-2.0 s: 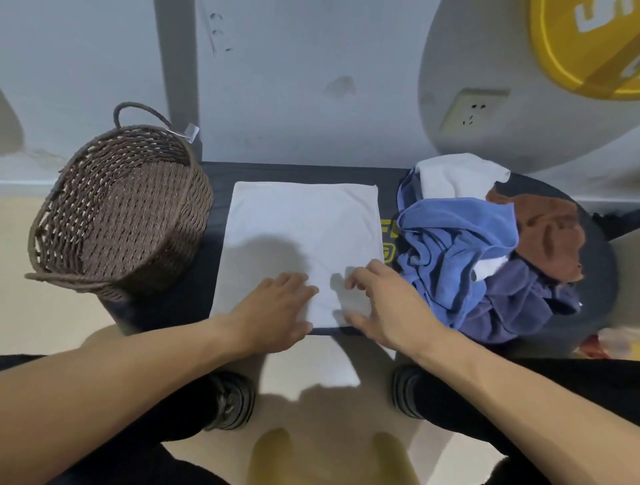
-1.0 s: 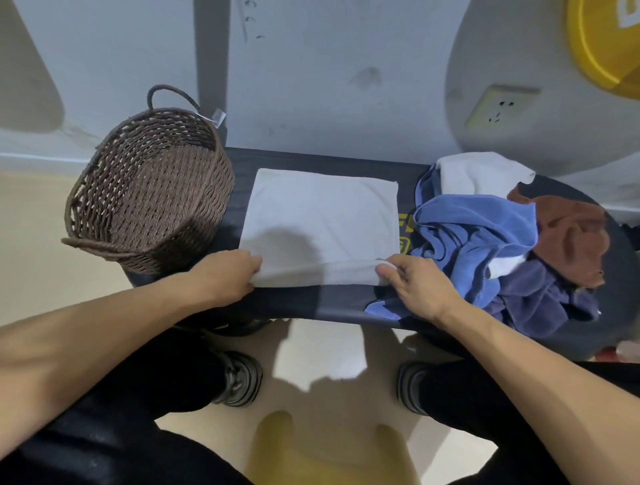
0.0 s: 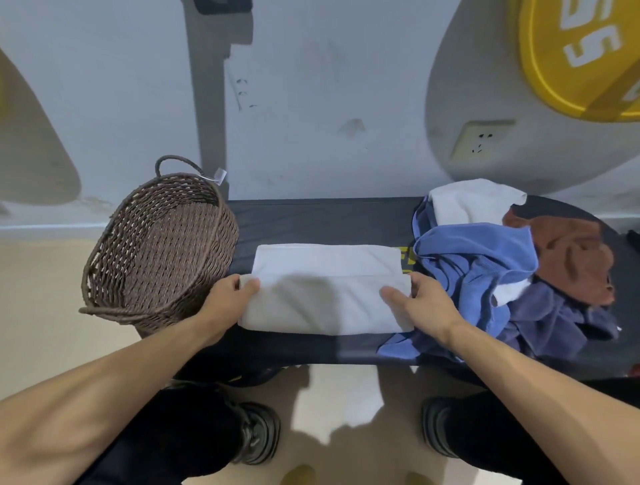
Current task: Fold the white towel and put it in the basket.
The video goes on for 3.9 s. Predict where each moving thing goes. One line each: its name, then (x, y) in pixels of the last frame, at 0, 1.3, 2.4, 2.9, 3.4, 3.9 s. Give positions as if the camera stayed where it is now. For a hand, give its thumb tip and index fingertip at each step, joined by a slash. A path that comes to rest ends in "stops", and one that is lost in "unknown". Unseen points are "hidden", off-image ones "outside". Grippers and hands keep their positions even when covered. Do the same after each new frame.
white towel: (327, 289) (329, 298) (329, 302) (332, 308) stops
left hand: (257, 281)/(257, 291) (254, 267)/(255, 276) (249, 309)/(252, 302) (266, 337)/(249, 322) (258, 298)/(260, 287) (346, 329)/(357, 293)
right hand: (382, 288)/(388, 284) (398, 283)/(414, 295) (402, 294)/(412, 304) (400, 300)/(416, 305) (389, 300)/(409, 307) (379, 307)/(393, 304)

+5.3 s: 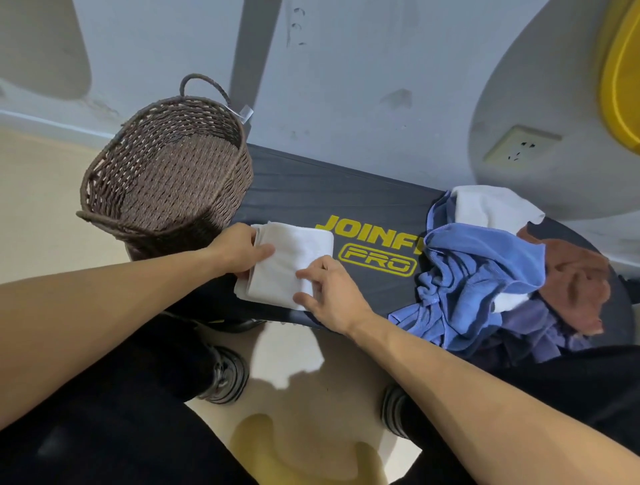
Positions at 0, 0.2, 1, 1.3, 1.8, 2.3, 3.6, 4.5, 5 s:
white towel: (286, 264) (283, 262) (284, 262) (285, 263) (286, 262) (284, 262) (342, 303) (345, 281) (345, 276)
left hand: (271, 247)/(262, 252) (265, 243)/(262, 247) (272, 272)/(256, 269) (270, 282)/(257, 271) (275, 278)/(267, 269) (267, 267)/(250, 270) (323, 258)/(320, 252) (323, 300)/(329, 289) (317, 306)/(325, 291)
right hand: (296, 293)/(298, 271) (290, 286)/(287, 272) (287, 290)/(283, 266) (291, 289)/(290, 265) (296, 287)/(293, 264) (292, 288)/(288, 261) (372, 278)/(368, 289) (345, 304)/(349, 292) (358, 312)/(352, 292)

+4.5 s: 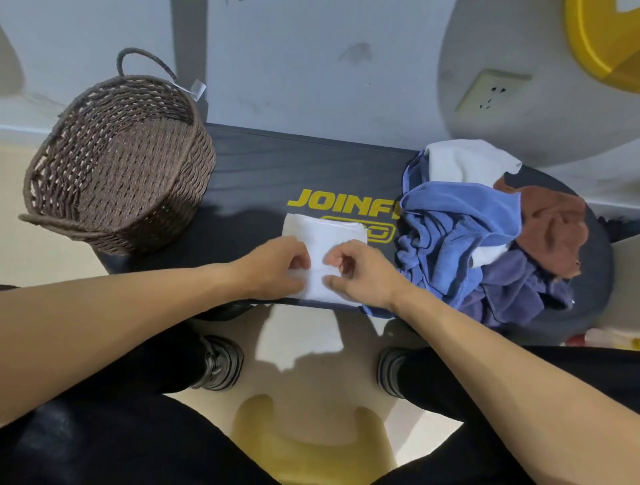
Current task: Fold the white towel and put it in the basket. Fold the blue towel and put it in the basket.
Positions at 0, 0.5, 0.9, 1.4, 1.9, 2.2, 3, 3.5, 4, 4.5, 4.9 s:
white towel: (322, 255) (323, 249) (323, 256) (323, 249) (322, 249) (324, 247) (345, 220) (261, 220) (139, 172) (152, 216) (151, 215)
left hand: (301, 277)/(307, 265) (296, 283)/(303, 267) (302, 254)/(287, 249) (301, 232)/(281, 230) (305, 224)/(272, 249) (311, 226)/(284, 248) (362, 191)/(359, 181) (232, 191)/(242, 172) (75, 155)/(80, 139) (92, 194)/(102, 190) (102, 189)/(114, 177)
right hand: (325, 278)/(328, 265) (338, 284)/(331, 265) (342, 276)/(342, 254) (352, 242)/(354, 247) (354, 240)/(371, 250) (357, 240)/(370, 256) (323, 241)/(327, 221) (230, 196)/(272, 219) (98, 166)/(119, 149) (115, 205)/(142, 197) (145, 223)/(135, 195)

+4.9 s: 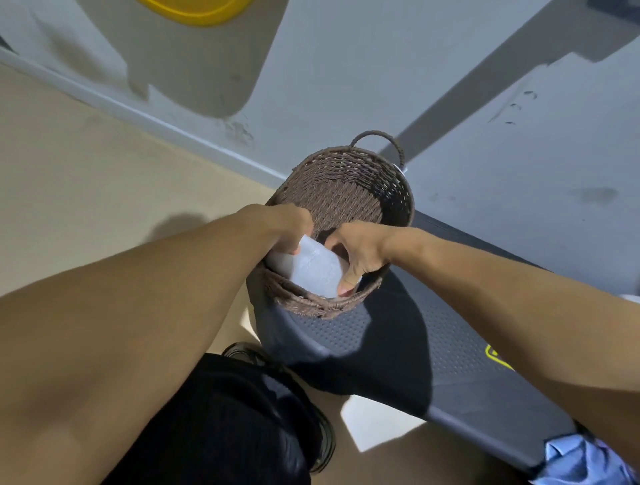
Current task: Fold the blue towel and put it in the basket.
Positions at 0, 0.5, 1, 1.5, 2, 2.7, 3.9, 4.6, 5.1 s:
white towel: (308, 267) (313, 265) (290, 249) stops
blue towel: outside outside outside outside outside (546, 361) (577, 362) (485, 339) (478, 351)
left hand: (300, 244)/(307, 232) (307, 247)/(311, 238) (607, 353)/(593, 355) outside outside (545, 352)/(547, 349) (597, 362)/(603, 360) (427, 340)/(429, 329) (468, 369)/(454, 349)
right hand: (343, 298)/(326, 258) (344, 278)/(342, 257) outside outside outside (624, 383)/(610, 350) outside (543, 368)/(543, 360) (561, 355)/(568, 346)

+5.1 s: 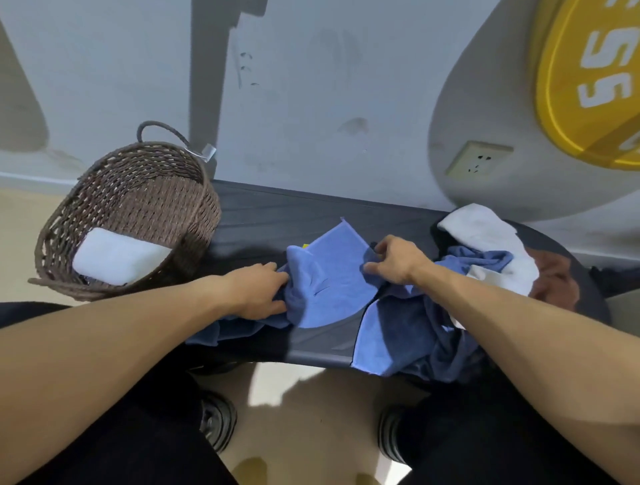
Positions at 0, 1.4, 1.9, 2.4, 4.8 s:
blue towel: (315, 287) (297, 291) (311, 290) (299, 252) (309, 265)
left hand: (287, 304)/(280, 292) (322, 241)/(338, 198) (344, 269)/(321, 263) (312, 204)/(311, 204) (262, 209)/(251, 212)
right hand: (365, 266)/(378, 256) (322, 236)/(325, 220) (323, 217)/(337, 208) (337, 224)/(350, 231) (388, 237)/(393, 237)

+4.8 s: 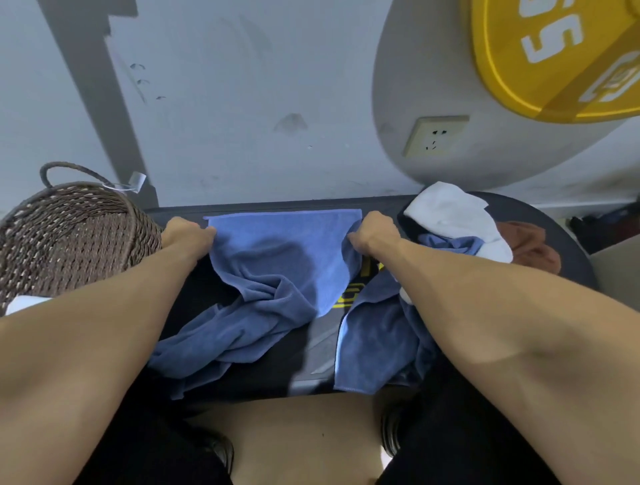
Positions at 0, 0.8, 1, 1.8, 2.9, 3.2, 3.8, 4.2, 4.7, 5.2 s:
blue towel: (275, 283) (268, 288) (266, 291) (284, 276) (294, 294) (295, 299) (240, 255) (250, 259) (299, 248) (293, 258)
left hand: (211, 232)/(201, 237) (242, 311)/(231, 297) (233, 331)/(213, 329) (285, 294)/(274, 288) (262, 238)/(234, 257) (293, 249)/(290, 236) (218, 159)/(217, 168) (152, 156)/(142, 160) (193, 177)/(194, 205) (218, 237)/(216, 250)
right hand: (354, 236)/(361, 235) (298, 349)/(288, 321) (286, 348)/(290, 316) (311, 269)/(317, 255) (301, 255)/(323, 272) (279, 219)/(295, 258) (253, 271)/(258, 243) (288, 295)/(309, 280) (363, 228)/(372, 228) (347, 240)/(331, 202)

